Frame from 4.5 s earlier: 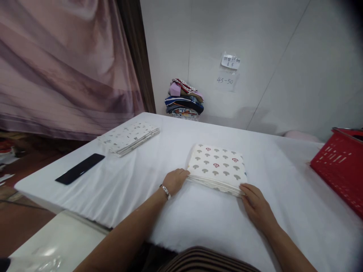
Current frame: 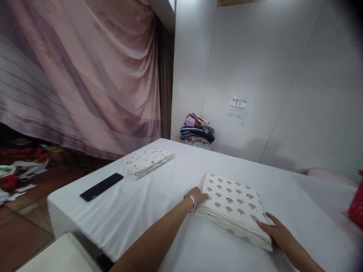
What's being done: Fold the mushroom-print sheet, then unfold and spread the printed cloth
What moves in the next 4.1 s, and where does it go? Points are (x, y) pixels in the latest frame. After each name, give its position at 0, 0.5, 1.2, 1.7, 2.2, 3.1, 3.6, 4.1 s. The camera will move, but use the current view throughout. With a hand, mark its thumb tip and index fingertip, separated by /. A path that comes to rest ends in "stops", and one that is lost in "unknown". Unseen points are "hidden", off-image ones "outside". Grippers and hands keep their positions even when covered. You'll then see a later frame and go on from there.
white mushroom-print sheet: (233, 206) (241, 213) (240, 212) (236, 205) (230, 210) (229, 212) (238, 228) (236, 220)
left hand: (206, 195)/(200, 192) (211, 193)/(203, 190) (216, 188)/(206, 186) (214, 185)/(205, 178) unknown
right hand: (258, 215)/(264, 212) (269, 216)/(275, 212) (258, 197)/(264, 196) (255, 197)/(260, 194) (250, 193)/(254, 186) (241, 197)/(241, 200) (258, 221)/(255, 227) (257, 214)/(249, 219)

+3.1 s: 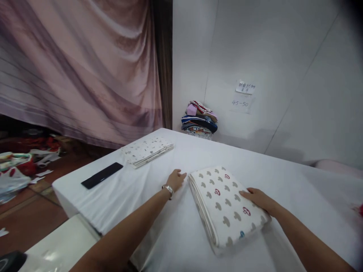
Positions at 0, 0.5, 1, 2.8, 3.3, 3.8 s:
white mushroom-print sheet: (227, 204) (235, 222) (234, 214) (240, 213) (241, 203) (249, 207)
left hand: (186, 174)/(183, 171) (205, 196)/(200, 198) (211, 197)/(207, 197) (231, 192)/(225, 189) (242, 189)/(235, 187) (249, 183)/(248, 183)
right hand: (241, 190)/(241, 193) (257, 217)/(253, 221) (257, 209)/(247, 213) (256, 199)/(252, 189) (244, 194)/(246, 185) (239, 201)/(247, 175)

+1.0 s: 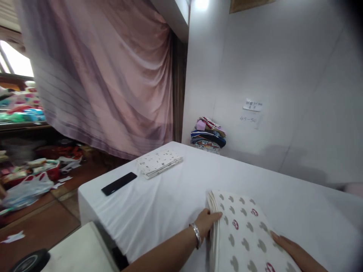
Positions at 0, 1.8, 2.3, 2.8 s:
white mushroom-print sheet: (247, 234) (253, 233) (253, 222) (263, 226)
left hand: (222, 213)/(217, 213) (242, 209)/(236, 206) (254, 205)/(247, 204) (260, 199)/(259, 200)
right hand: (272, 230)/(262, 235) (270, 219)/(265, 208) (256, 212)/(258, 202) (251, 219)/(258, 191)

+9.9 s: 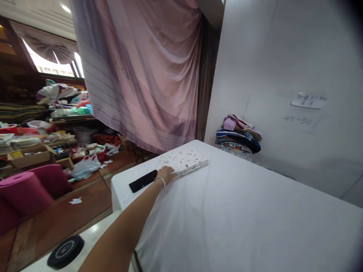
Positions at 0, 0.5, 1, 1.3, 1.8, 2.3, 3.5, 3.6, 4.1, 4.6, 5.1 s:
white cloth with small plant print: (183, 161) (183, 161) (222, 214) outside outside outside outside outside (288, 265) outside outside
left hand: (176, 174)/(175, 172) (178, 173)/(180, 171) (237, 247)/(238, 239) outside outside outside unknown

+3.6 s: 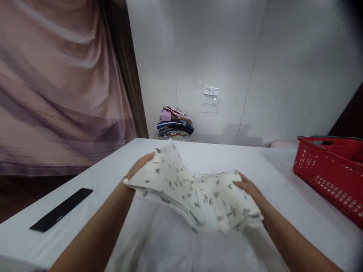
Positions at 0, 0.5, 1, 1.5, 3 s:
white cloth with small plant print: (196, 196) (205, 192) (207, 195) (206, 202) (204, 189)
left hand: (156, 153)/(162, 162) (166, 182)/(161, 188) (162, 189)/(160, 175) (166, 231)/(169, 219) (176, 137)/(176, 136)
right hand: (235, 182)/(233, 171) (247, 188)/(251, 183) (254, 190)/(255, 176) (258, 249)/(248, 232) (236, 142)/(235, 143)

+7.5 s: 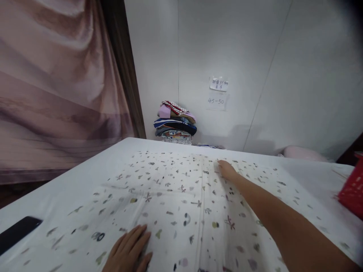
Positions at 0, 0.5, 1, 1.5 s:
white cloth with small plant print: (190, 208) (188, 202) (189, 205) (181, 240)
right hand: (218, 166)/(217, 162) (216, 159)/(214, 159) (217, 162)/(214, 162) (223, 222)/(222, 228)

